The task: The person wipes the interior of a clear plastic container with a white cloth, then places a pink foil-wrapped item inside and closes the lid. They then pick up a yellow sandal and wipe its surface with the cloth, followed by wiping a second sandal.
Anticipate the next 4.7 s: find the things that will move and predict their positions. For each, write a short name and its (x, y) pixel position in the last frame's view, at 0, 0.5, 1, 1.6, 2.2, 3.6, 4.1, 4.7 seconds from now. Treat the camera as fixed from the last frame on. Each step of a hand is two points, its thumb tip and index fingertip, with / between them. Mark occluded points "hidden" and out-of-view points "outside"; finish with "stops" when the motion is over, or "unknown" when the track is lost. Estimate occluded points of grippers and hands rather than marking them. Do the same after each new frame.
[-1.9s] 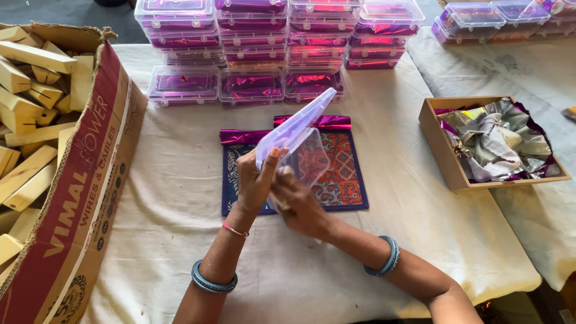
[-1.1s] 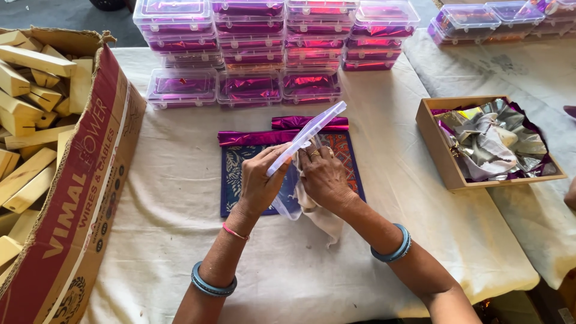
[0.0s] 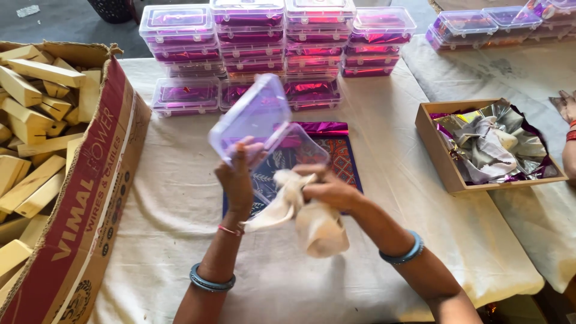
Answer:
clear hinged plastic container: (268, 146) (242, 140) (244, 141) (285, 160) (317, 206) (224, 170) (198, 169) (207, 167)
white wiping cloth: (304, 214) (293, 184) (309, 170) (310, 185) (298, 233) (404, 181) stops
pink foil-wrapped item: (259, 142) (259, 142) (259, 142) (259, 142) (259, 142) (259, 142) (249, 140) (284, 130)
left hand: (240, 144)/(251, 139) (200, 144)/(218, 137) (198, 133)/(220, 130) (245, 143)/(262, 141) (285, 171)/(285, 172) (184, 157)/(193, 167) (153, 161)/(164, 172) (164, 157)/(173, 168)
right hand: (303, 194)/(287, 185) (294, 181)/(301, 169) (329, 149)/(327, 138) (314, 170)/(295, 167) (308, 201)/(280, 194) (299, 158)/(298, 150) (263, 154)/(263, 145) (300, 155)/(299, 143)

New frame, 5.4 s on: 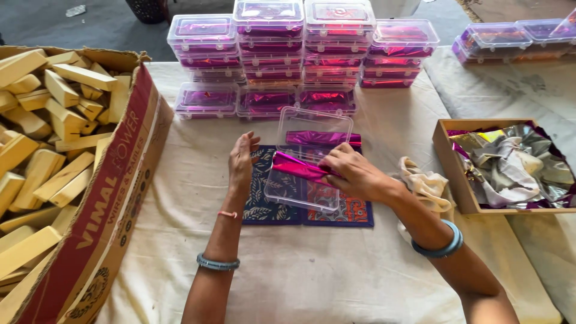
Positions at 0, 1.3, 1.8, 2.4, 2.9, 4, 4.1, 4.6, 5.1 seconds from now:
clear hinged plastic container: (306, 167) (307, 166) (310, 169) (309, 171) (308, 169) (272, 150) (274, 151) (307, 171) (304, 168)
pink foil-wrapped item: (304, 170) (295, 168) (306, 169) (302, 171) (302, 171) (268, 151) (269, 152) (298, 175) hidden
pink foil-wrapped item: (323, 139) (323, 139) (323, 139) (323, 139) (323, 139) (319, 140) (321, 140) (371, 136) (300, 176)
left hand: (246, 137)/(254, 132) (285, 178)/(283, 163) (287, 180)/(283, 163) (286, 181)/(280, 166) (285, 184)/(278, 170) (235, 177)/(239, 160) (237, 177)/(241, 161) (265, 181)/(268, 166) (259, 170)/(256, 156)
right hand: (326, 180)/(323, 168) (310, 176)/(310, 165) (339, 180)/(339, 171) (336, 179)/(336, 174) (334, 179)/(331, 170) (330, 147)/(331, 136) (329, 148)/(329, 136) (378, 145)/(384, 138) (313, 182)/(316, 175)

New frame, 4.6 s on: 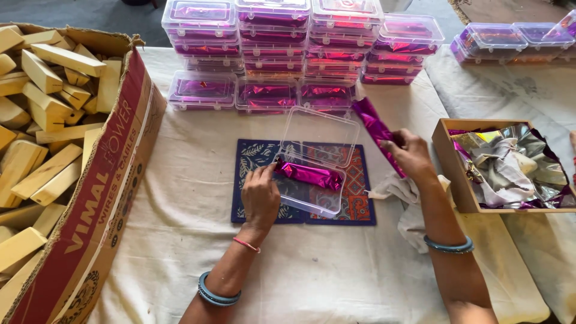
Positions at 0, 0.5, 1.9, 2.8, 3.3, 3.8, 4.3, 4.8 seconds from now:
pink foil-wrapped item: (380, 135) (311, 174) (306, 185) (307, 187) (310, 187) stops
left hand: (269, 178)/(272, 163) (263, 167)/(261, 152) (294, 180)/(284, 174) (285, 178)/(279, 173) (279, 170)/(280, 159) (290, 177)/(278, 158) (308, 201)/(282, 161) (307, 203)/(279, 151)
right hand: (383, 144)/(389, 137) (319, 181)/(321, 173) (334, 198)/(336, 193) (331, 197)/(334, 192) (342, 180)/(341, 169) (341, 168)/(339, 163) (341, 169)/(335, 160) (345, 145)/(355, 130)

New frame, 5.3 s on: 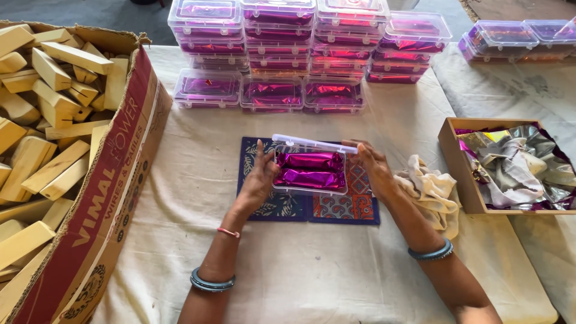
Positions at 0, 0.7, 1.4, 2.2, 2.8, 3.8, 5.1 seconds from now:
clear hinged plastic container: (311, 167) (309, 169) (312, 167) (317, 161) (403, 93) (393, 96) (396, 93)
white wiping cloth: (429, 192) (429, 192) (429, 192) (429, 192) (429, 192) (429, 192) (432, 208)
pink foil-wrapped item: (310, 161) (310, 161) (311, 158) (317, 151) (407, 88) (392, 91) (396, 88)
pink foil-wrapped item: (309, 178) (308, 177) (311, 176) (318, 168) (399, 100) (391, 101) (395, 98)
left hand: (289, 178)/(256, 139) (279, 170)/(267, 146) (277, 168)/(268, 149) (277, 160)/(276, 159) (285, 167)/(285, 163) (287, 173)/(286, 166) (286, 178)/(286, 169)
right hand: (361, 145)/(344, 145) (337, 175)/(342, 151) (346, 162)/(351, 154) (347, 163)/(345, 153) (432, 106)/(431, 106) (418, 104)/(425, 95) (421, 192)/(417, 185)

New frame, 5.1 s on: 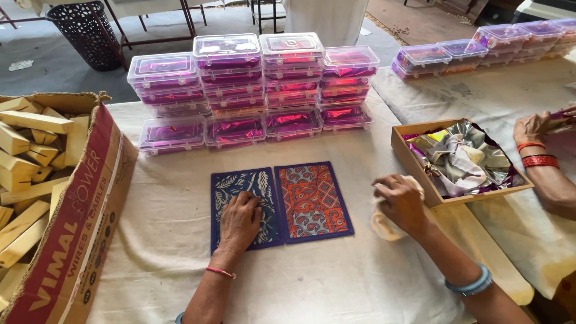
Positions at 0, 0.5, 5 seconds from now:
white wiping cloth: (392, 212) (353, 205) (354, 206)
right hand: (385, 200)/(380, 194) (340, 192)/(342, 185) (349, 198)/(343, 183)

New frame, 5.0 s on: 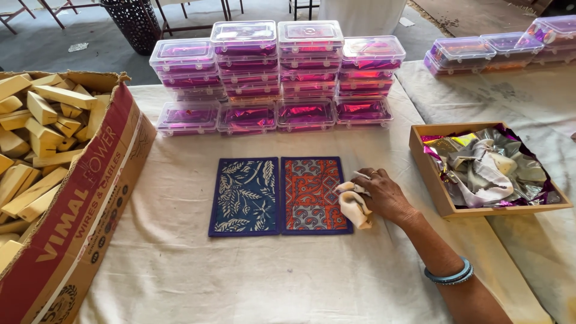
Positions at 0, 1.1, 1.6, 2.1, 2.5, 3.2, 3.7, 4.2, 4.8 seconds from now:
white wiping cloth: (354, 204) (355, 204) (351, 200) (360, 189) (372, 179) (330, 181) (326, 186) (318, 193) (304, 204)
yellow sandalwood block: hidden hidden (294, 183) (322, 196) (323, 197) (320, 198) (318, 199) (311, 200) (290, 186)
right hand: (357, 196)/(352, 180) (360, 204)/(354, 190) (360, 201)/(350, 190) (368, 190)/(365, 179) (370, 185)/(368, 171) (330, 189)/(327, 175) (330, 194)/(324, 179) (322, 201)/(316, 185) (305, 219)/(303, 189)

